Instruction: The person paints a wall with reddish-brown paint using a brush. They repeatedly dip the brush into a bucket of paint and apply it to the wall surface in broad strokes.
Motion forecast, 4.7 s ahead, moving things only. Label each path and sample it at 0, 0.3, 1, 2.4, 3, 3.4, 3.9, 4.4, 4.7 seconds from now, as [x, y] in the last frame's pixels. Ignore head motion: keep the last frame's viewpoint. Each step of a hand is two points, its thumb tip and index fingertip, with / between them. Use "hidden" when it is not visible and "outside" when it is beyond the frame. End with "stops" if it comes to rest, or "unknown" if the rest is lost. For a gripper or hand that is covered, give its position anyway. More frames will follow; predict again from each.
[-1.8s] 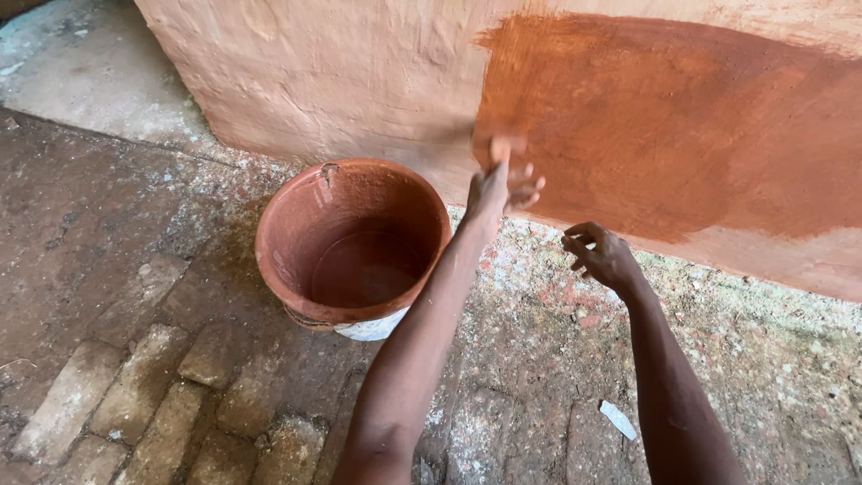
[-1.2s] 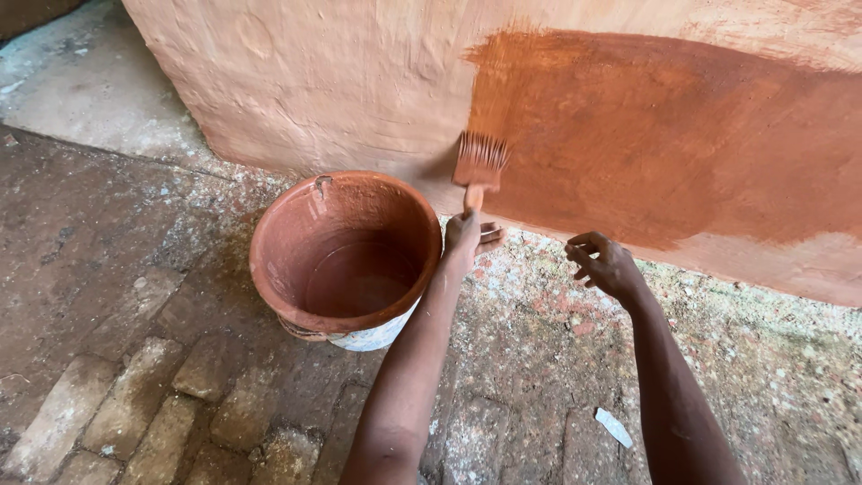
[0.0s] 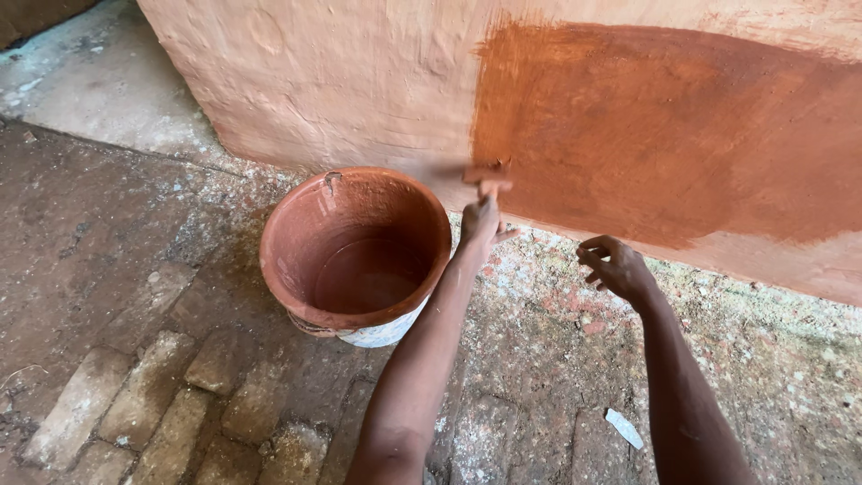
wide paintbrush with orange handle: [488, 181] [507, 89] [501, 135] [623, 146] [695, 200] [617, 168] [693, 219] [688, 221] [651, 175]
left hand: [491, 185]/[503, 206] [496, 145]/[512, 142] [498, 162]/[514, 176] [603, 227]/[612, 235] [530, 212]/[533, 205] [559, 224]/[558, 217] [584, 228]/[578, 217] [576, 241]/[593, 231] [559, 240]/[580, 221]
right hand: [580, 252]/[584, 250] [566, 249]/[570, 248] [571, 252]/[576, 249] [636, 204]/[621, 198] [641, 227]/[675, 224] [626, 231]/[636, 204] [666, 257]/[690, 254] [675, 260]/[684, 251] [643, 230]/[653, 212]

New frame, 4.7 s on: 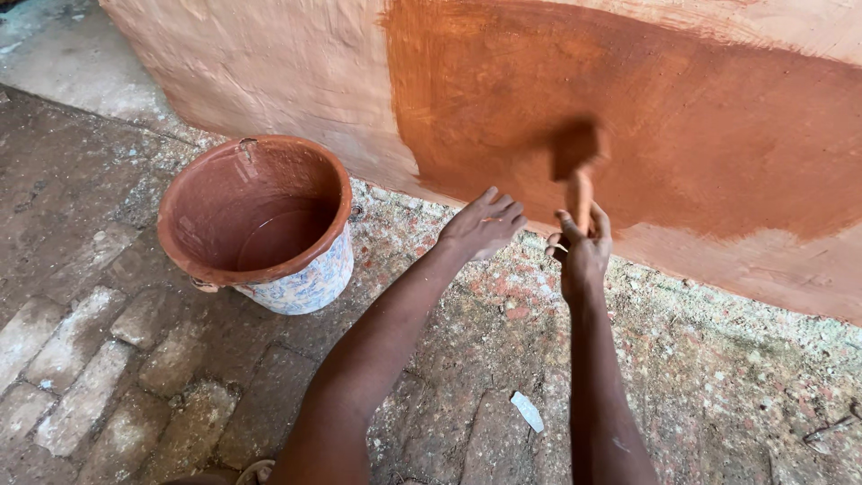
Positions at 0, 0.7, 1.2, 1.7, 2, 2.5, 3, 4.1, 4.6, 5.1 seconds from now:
wide paintbrush with orange handle: [579, 162] [629, 218] [641, 217] [563, 167] [659, 246] [563, 151] [682, 292] [676, 146] [568, 98] [593, 95]
left hand: [495, 225]/[517, 207] [492, 238]/[503, 216] [487, 257]/[507, 228] [492, 259]/[510, 236] [536, 217]/[536, 208] [532, 171]/[524, 153] [499, 168]/[497, 156] [418, 127]/[423, 124] [434, 133]/[438, 127] [445, 131]/[450, 125]
right hand: [567, 217]/[582, 200] [606, 243]/[629, 243] [622, 255]/[639, 251] [578, 230]/[582, 208] [637, 266]/[651, 267] [582, 222]/[585, 195] [669, 292]/[666, 294] [623, 191]/[656, 195] [580, 174]/[602, 156] [566, 157]/[593, 149]

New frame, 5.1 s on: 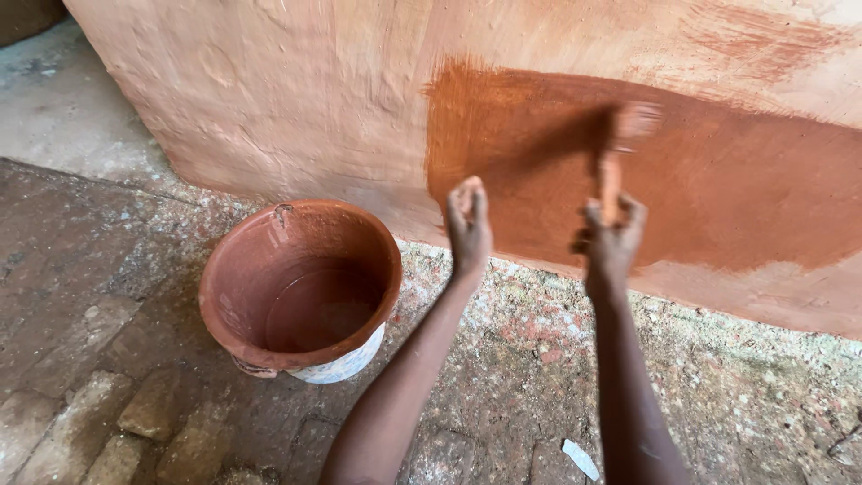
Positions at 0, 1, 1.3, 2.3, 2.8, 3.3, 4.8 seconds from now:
wide paintbrush with orange handle: [614, 148] [471, 124] [439, 117] [486, 129] [594, 149] [465, 133] [503, 125]
left hand: [479, 187]/[478, 179] [454, 189]/[442, 167] [454, 183]/[430, 158] [508, 203]/[481, 169] [549, 216]/[556, 187] [517, 217]/[489, 184] [496, 202]/[498, 159]
right hand: [594, 206]/[616, 196] [502, 244]/[521, 206] [534, 238]/[554, 208] [498, 198]/[505, 163] [527, 213]/[578, 189] [497, 214]/[497, 171] [517, 231]/[522, 214]

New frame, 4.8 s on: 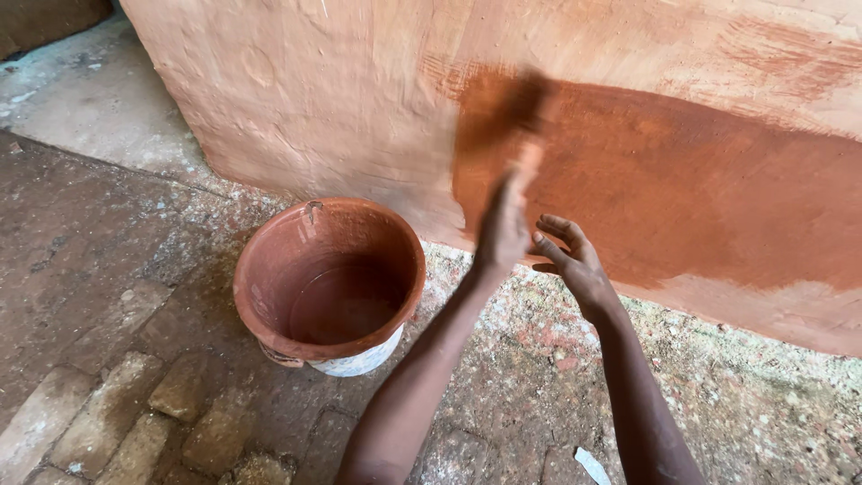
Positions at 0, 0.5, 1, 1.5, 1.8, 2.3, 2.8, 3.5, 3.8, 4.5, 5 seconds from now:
wide paintbrush with orange handle: [531, 132] [448, 109] [529, 130] [513, 135] [485, 131] [541, 138] [418, 113] [453, 113] [533, 132] [477, 123] [486, 123]
left hand: [519, 208]/[524, 165] [439, 189]/[447, 156] [517, 201]/[522, 173] [490, 196]/[483, 170] [448, 188]/[442, 163] [516, 208]/[508, 170] [445, 180]/[419, 153] [461, 185]/[437, 158] [525, 202]/[511, 171] [498, 194]/[475, 160] [477, 189]/[459, 161]
right hand: [539, 238]/[544, 221] [562, 241]/[566, 227] [549, 229]/[545, 218] [535, 223]/[527, 222] [542, 221]/[535, 220] [557, 227]/[548, 226] [554, 226]/[546, 225] [555, 232]/[548, 232] [554, 238]/[548, 238] stops

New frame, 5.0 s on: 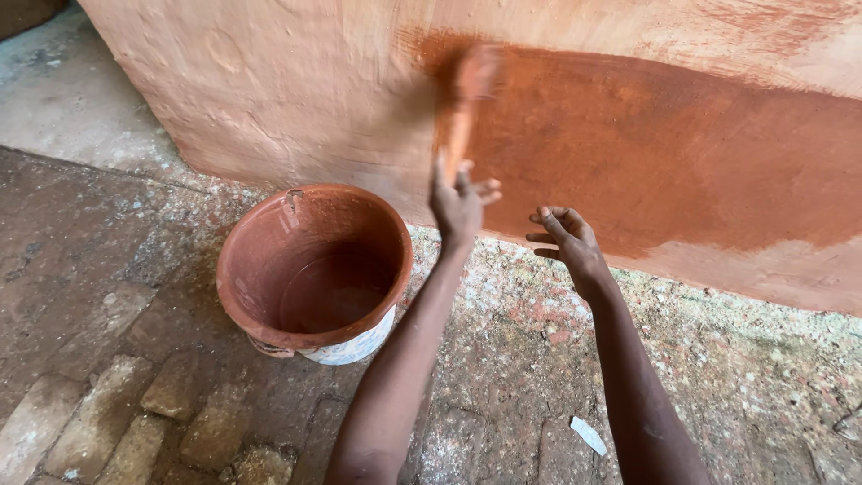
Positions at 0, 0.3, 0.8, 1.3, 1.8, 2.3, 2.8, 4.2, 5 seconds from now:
wide paintbrush with orange handle: [466, 100] [451, 96] [494, 101] [504, 111] [547, 150] [599, 201] [562, 154] [744, 175] [704, 152]
left hand: [461, 168]/[441, 141] [476, 171]/[449, 141] [476, 171]/[458, 141] [508, 180]/[489, 144] [549, 221]/[539, 176] [552, 234]/[532, 200] [495, 186]/[480, 170] [489, 178]/[478, 163] [500, 172]/[491, 168]
right hand: [546, 211]/[540, 214] [549, 212]/[542, 215] [553, 209]/[544, 211] [552, 217]/[542, 222] [546, 197]/[534, 191] [604, 233]/[603, 238] [558, 196]/[569, 190] [695, 204]/[732, 207] [699, 185]/[708, 190]

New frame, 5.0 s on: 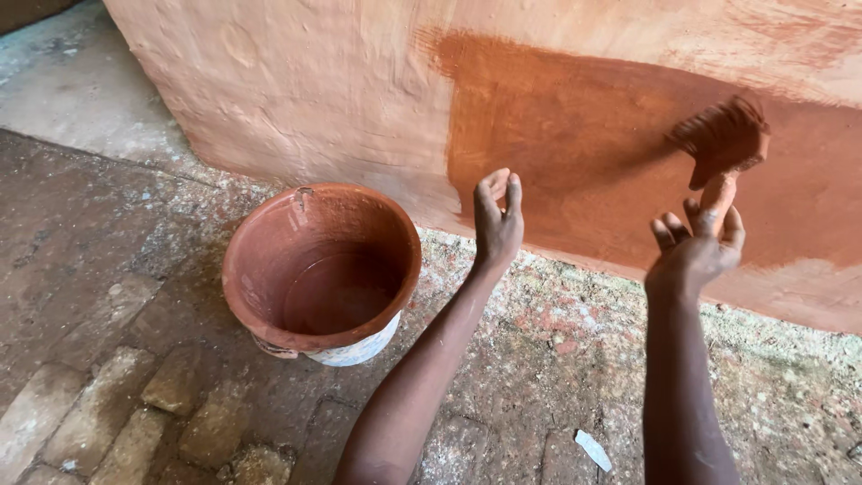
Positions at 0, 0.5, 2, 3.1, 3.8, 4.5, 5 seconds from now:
wide paintbrush with orange handle: [725, 164] [576, 144] [597, 151] [525, 189] [466, 224] [499, 141] [480, 210]
left hand: [512, 177]/[503, 172] [525, 188]/[515, 182] [539, 196]/[534, 193] [549, 228]/[543, 229] [466, 243]/[473, 257] [487, 180]/[489, 176] [479, 217]/[486, 238]
right hand: [718, 199]/[726, 204] [612, 200]/[612, 173] [636, 213]/[632, 186] [534, 250]/[548, 219] [530, 266]/[543, 250] [526, 263]/[534, 256] [550, 285]/[556, 280]

